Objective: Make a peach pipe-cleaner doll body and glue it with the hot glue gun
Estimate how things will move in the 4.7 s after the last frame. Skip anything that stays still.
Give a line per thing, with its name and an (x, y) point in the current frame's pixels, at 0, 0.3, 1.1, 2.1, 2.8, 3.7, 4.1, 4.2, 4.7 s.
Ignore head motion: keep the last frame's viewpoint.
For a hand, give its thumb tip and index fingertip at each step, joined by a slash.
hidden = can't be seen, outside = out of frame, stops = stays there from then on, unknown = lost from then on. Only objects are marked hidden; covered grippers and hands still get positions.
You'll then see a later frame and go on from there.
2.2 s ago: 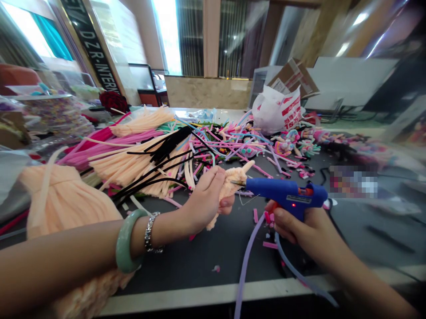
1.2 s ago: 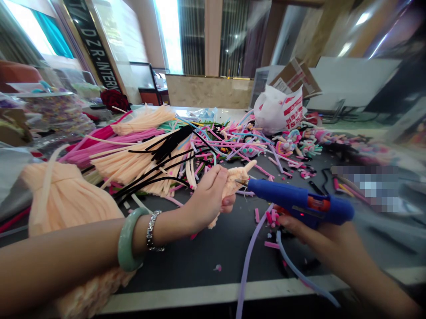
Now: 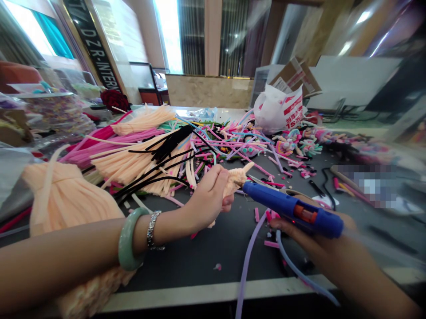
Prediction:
blue hot glue gun: (292, 208) (290, 211) (283, 217) (288, 220) (288, 219) (291, 220) (291, 221) (292, 221) (294, 222)
right hand: (275, 218)/(275, 223) (273, 223)/(273, 218) (279, 228)/(275, 219) (280, 222)/(279, 212) (278, 222)/(281, 214) (275, 225)/(281, 218) (275, 224)/(281, 216) (276, 224)/(282, 213) (278, 227)/(281, 213)

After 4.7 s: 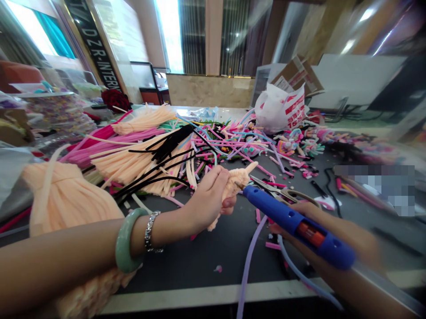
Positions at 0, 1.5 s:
blue hot glue gun: (296, 224) (307, 222)

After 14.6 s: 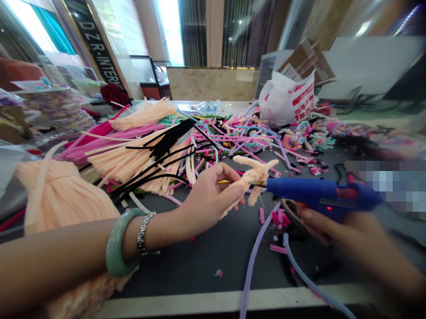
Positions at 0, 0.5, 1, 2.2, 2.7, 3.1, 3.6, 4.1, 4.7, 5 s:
blue hot glue gun: (324, 196) (321, 194) (321, 192) (322, 191) (322, 191) (323, 191) (325, 191) (328, 191) (327, 191) (341, 192)
right hand: (294, 209)/(302, 218) (294, 207)/(302, 216) (296, 204)/(299, 209) (299, 207)/(307, 214) (301, 206)/(303, 209) (301, 206)/(302, 210) unknown

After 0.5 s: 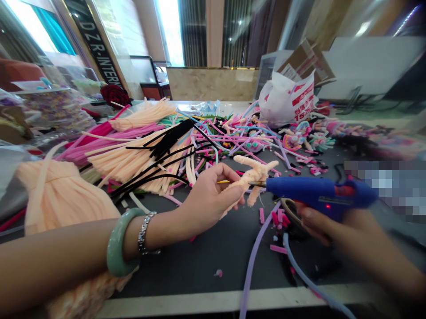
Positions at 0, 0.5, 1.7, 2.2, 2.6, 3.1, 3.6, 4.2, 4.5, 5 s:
blue hot glue gun: (321, 194) (320, 192) (322, 191) (322, 191) (323, 191) (325, 191) (327, 191) (326, 191) (341, 192) (422, 188)

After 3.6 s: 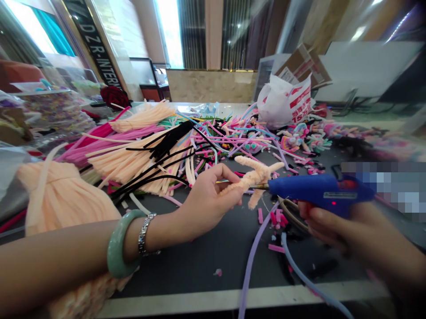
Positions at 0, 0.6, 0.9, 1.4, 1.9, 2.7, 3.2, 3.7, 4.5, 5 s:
peach pipe-cleaner doll body: (249, 180) (250, 182) (248, 177) (253, 182) (252, 178) (247, 172) (240, 153) (254, 146) (281, 164) (279, 164)
blue hot glue gun: (323, 191) (322, 191) (335, 192) (412, 188) (377, 182) (357, 188) (358, 201) (366, 195) (372, 203) (414, 202)
left hand: (247, 190)/(238, 185) (250, 191)/(239, 187) (248, 187)/(236, 183) (251, 192)/(241, 190) (251, 190)/(240, 187) (246, 180)/(228, 176) (238, 161)/(228, 162) (254, 160)/(243, 156) (281, 181)/(265, 171) (277, 176)/(259, 174)
right hand: (300, 206)/(303, 217) (300, 208)/(304, 217) (311, 210)/(309, 214) (380, 196)/(369, 200) (356, 196)/(351, 202) (337, 196)/(328, 200) (334, 209)/(326, 214) (333, 201)/(339, 217) (331, 209)/(331, 215) (351, 206)/(353, 209)

